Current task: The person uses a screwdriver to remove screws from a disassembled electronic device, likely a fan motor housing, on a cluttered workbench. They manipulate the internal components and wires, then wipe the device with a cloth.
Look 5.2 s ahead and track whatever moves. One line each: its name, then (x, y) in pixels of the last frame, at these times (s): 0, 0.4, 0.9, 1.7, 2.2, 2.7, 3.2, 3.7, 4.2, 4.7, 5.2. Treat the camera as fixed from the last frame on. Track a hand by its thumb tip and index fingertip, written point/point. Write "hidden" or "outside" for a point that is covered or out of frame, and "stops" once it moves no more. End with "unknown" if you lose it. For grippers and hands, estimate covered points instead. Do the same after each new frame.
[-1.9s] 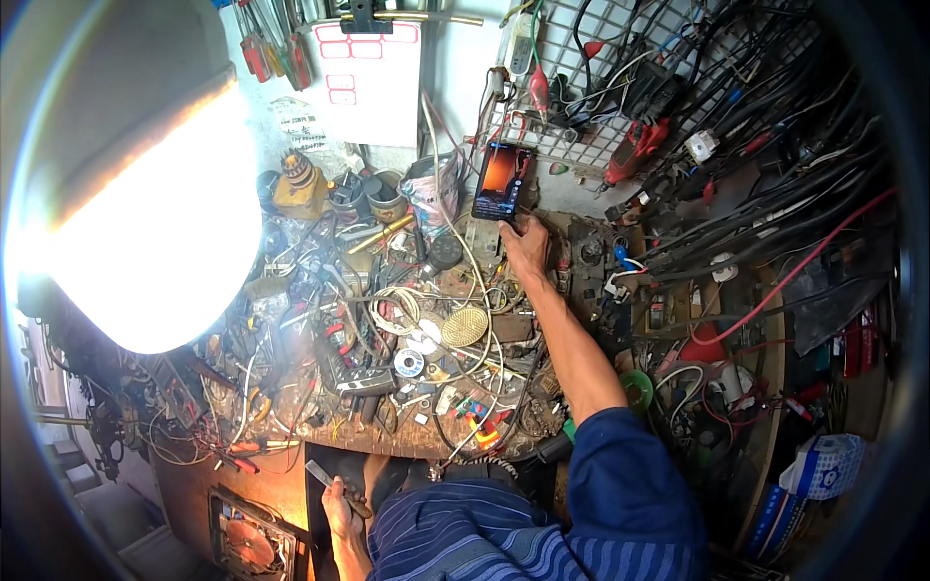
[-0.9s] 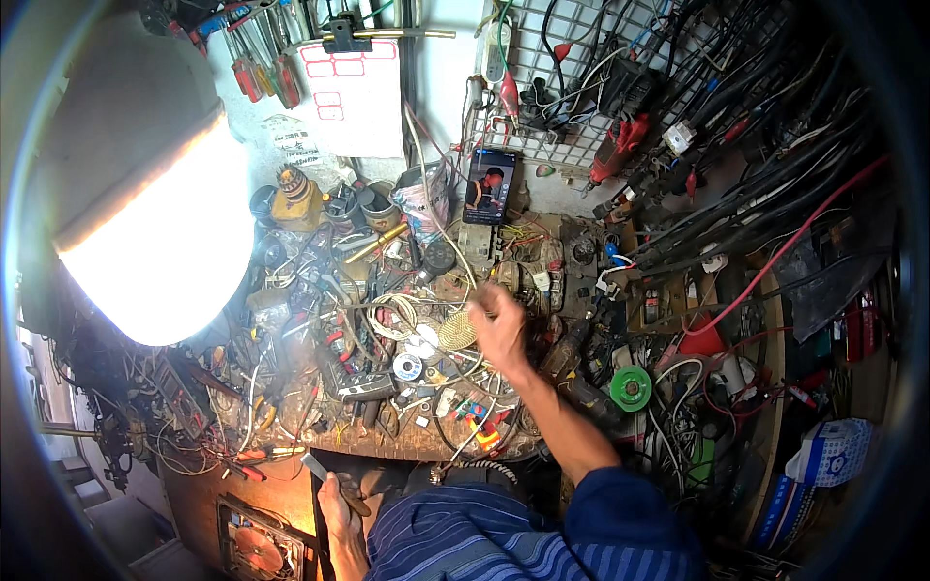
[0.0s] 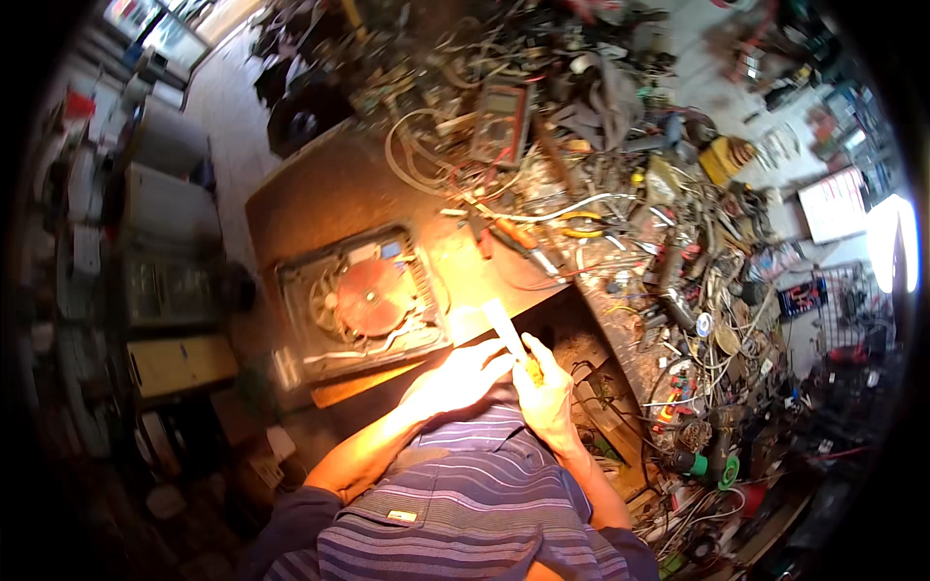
flat metal scraper blade with wooden handle: (513, 340) (465, 359) (462, 366) (465, 359) (456, 333) (450, 311) (444, 309) (440, 306) (442, 311) (439, 305) (431, 276)
left hand: (508, 364)/(510, 342) (367, 309)/(359, 292) (392, 251)/(373, 220) (405, 237)/(386, 219) stops
right hand: (518, 366)/(527, 341) (477, 382)/(476, 365) (469, 394)/(476, 395) (472, 395)/(476, 387) (461, 355)/(460, 318) (458, 338)/(463, 318) (452, 330)/(455, 309) (441, 336)/(448, 310) (445, 342)/(451, 315) (440, 336)/(447, 309) (433, 303)/(440, 283)

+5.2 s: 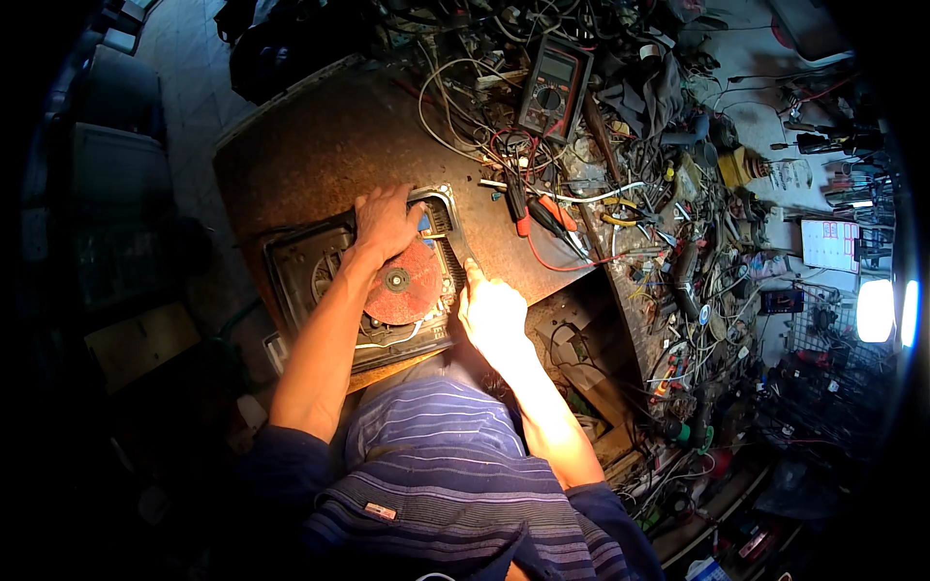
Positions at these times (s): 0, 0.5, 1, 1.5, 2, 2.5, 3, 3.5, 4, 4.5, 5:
flat metal scraper blade with wooden handle: (464, 256) (484, 245) (480, 247) (477, 300) (500, 313) (493, 273) (504, 270) (474, 246) (410, 215) (354, 193) (383, 196)
left hand: (419, 206)/(406, 185) (412, 206)/(400, 178) (302, 304)/(289, 293) (296, 255)/(295, 237) (392, 294)/(386, 265) (464, 325)/(465, 289) (465, 329)/(467, 292) (317, 222)/(289, 223) (318, 222)/(299, 220) stops
right hand: (468, 287)/(474, 263) (489, 270)/(500, 244) (481, 264)/(490, 269) (480, 324)/(485, 330) (501, 342)/(508, 310) (492, 304)/(496, 272) (523, 293)/(513, 270) (509, 266)/(485, 245) (445, 231)/(451, 233) (390, 203)/(390, 207) (424, 215)/(395, 200)

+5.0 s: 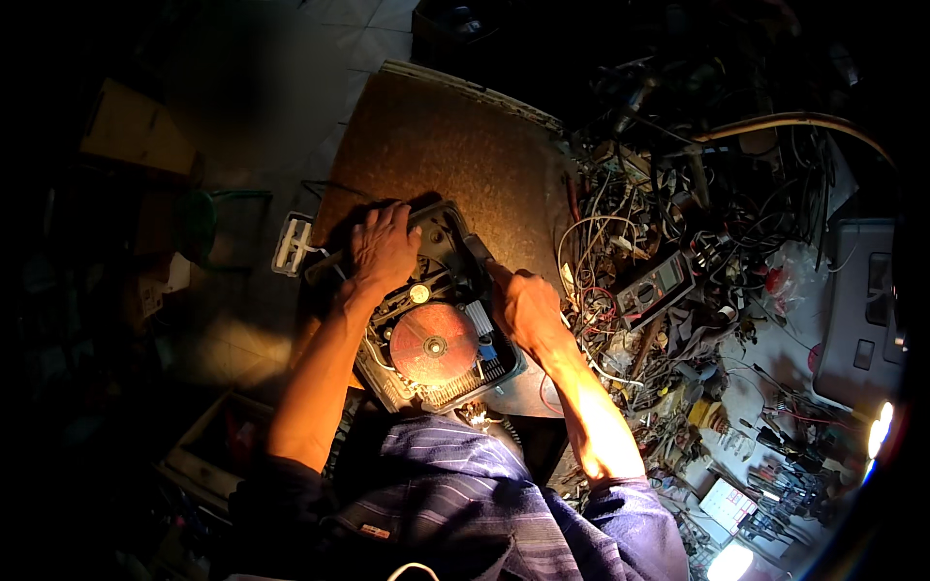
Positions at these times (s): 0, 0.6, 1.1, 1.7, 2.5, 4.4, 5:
open black induction cooker base with copper coil: (424, 311) (425, 311) (423, 311) (429, 313) (451, 283) (464, 277) (462, 270)
flat metal scraper blade with wooden handle: (485, 260) (467, 222) (512, 218) (506, 374) (538, 327) (481, 394) (483, 378)
left hand: (414, 231)/(403, 207) (414, 232)/(403, 208) (417, 234)/(405, 207) (393, 231)/(373, 211) (346, 278)/(347, 286) (435, 371)/(438, 348) (455, 364)/(461, 349)
right hand: (505, 305)/(492, 271) (487, 253)/(469, 222) (527, 255)/(517, 222) (501, 384)/(500, 387) (529, 340)/(529, 335) (474, 411)/(503, 396) (465, 402)/(487, 386)

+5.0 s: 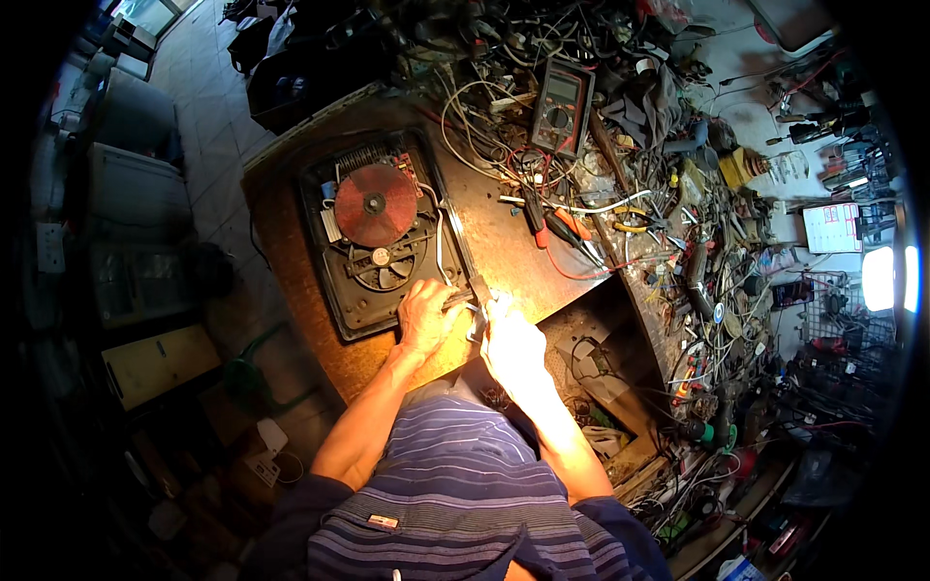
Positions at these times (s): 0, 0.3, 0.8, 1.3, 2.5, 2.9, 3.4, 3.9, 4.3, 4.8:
open black induction cooker base with copper coil: (382, 232) (380, 232) (381, 233) (378, 232) (385, 237) (388, 233) (418, 232) stops
flat metal scraper blade with wooden handle: (484, 298) (477, 263) (485, 282) (475, 270) (464, 292) (463, 279) (557, 288) (579, 297) (584, 290) (518, 274)
left hand: (462, 307)/(455, 291) (463, 306)/(454, 293) (465, 309)/(457, 296) (462, 308)/(455, 295) (447, 297)/(439, 287) (446, 292)/(437, 278) (566, 279)/(572, 284) (525, 315)/(522, 303) (591, 302)/(588, 313) (522, 273)/(526, 286)
right hand: (488, 328)/(494, 302) (482, 291)/(490, 281) (494, 302)/(495, 286) (486, 300)/(490, 292) (463, 318)/(473, 305) (471, 309)/(482, 279) (561, 311)/(569, 281) (577, 313)/(592, 288) (586, 309)/(595, 284) (730, 320)/(727, 318)

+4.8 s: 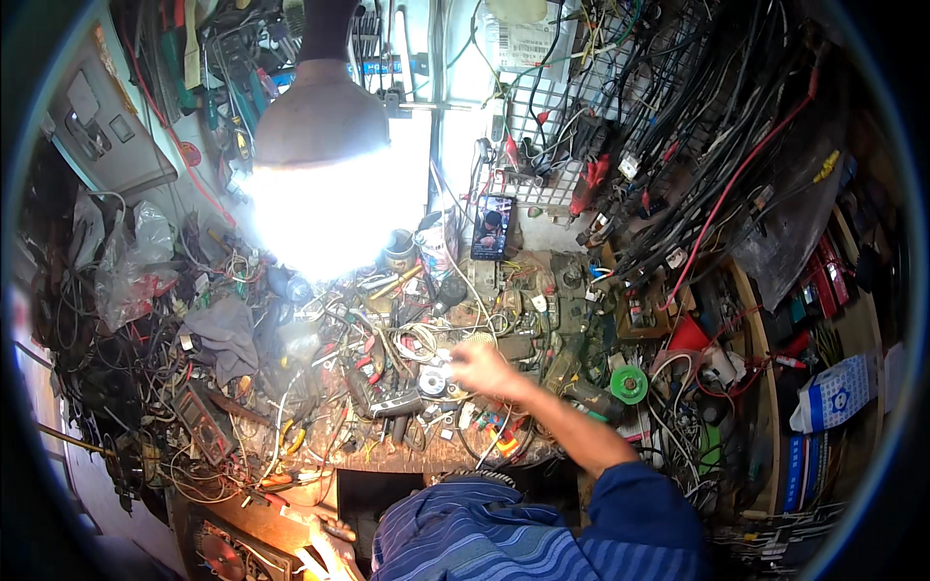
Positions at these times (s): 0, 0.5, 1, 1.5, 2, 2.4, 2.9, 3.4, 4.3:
flat metal scraper blade with wooden handle: (310, 520) (335, 536) (345, 549) (348, 550) (348, 545) (342, 538) (350, 544) (339, 508) (318, 548)
left hand: (311, 516)/(323, 519) (344, 533)/(351, 539) (351, 540)/(359, 547) (355, 542)/(363, 549) (356, 540)/(364, 547) (351, 537)/(359, 545) (359, 543)/(365, 550) (348, 506)/(366, 519) outside
right hand: (446, 372)/(451, 364) (509, 243)/(520, 231) (499, 246)/(510, 234) (507, 221)/(513, 239) (531, 246)/(531, 255) (511, 250)/(522, 246) (502, 249)/(512, 241) (453, 395)/(452, 388) (332, 544)/(316, 541)

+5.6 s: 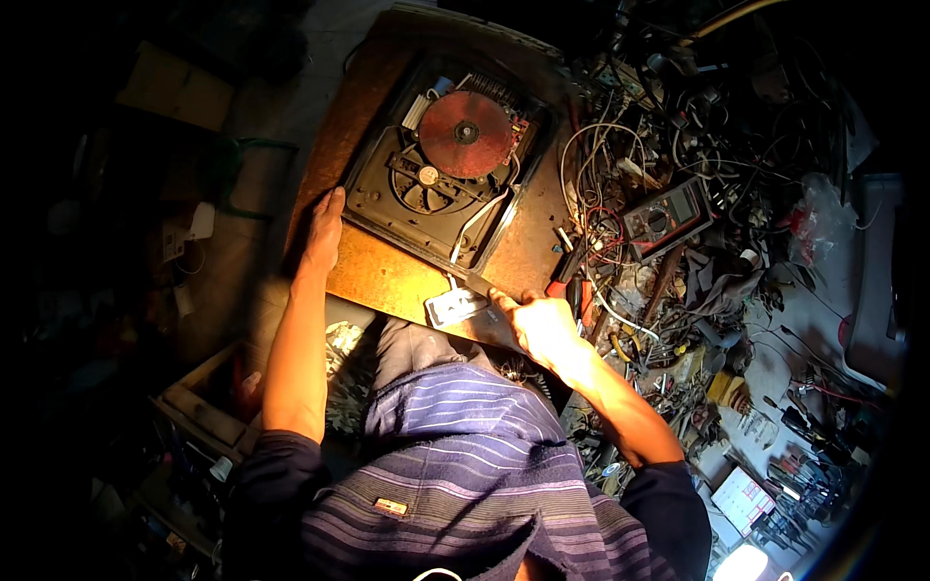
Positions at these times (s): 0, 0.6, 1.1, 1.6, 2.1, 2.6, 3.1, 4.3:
flat metal scraper blade with wooden handle: (487, 289) (487, 288) (458, 273) (435, 262) (395, 246) (350, 221) (453, 303) (490, 296)
left hand: (339, 190)/(336, 187) (340, 188)/(342, 188) (343, 189)/(347, 188) (346, 189)/(351, 191) (343, 211)/(353, 194) (341, 198)/(361, 194) (363, 179)/(370, 190) (359, 163)/(361, 186)
right hand: (504, 320)/(494, 289) (504, 311)/(490, 283) (480, 309)/(476, 293) (453, 290)/(458, 292) (406, 266)/(409, 266) (373, 253)/(375, 252) (447, 329)/(455, 305) (511, 331)/(495, 297)

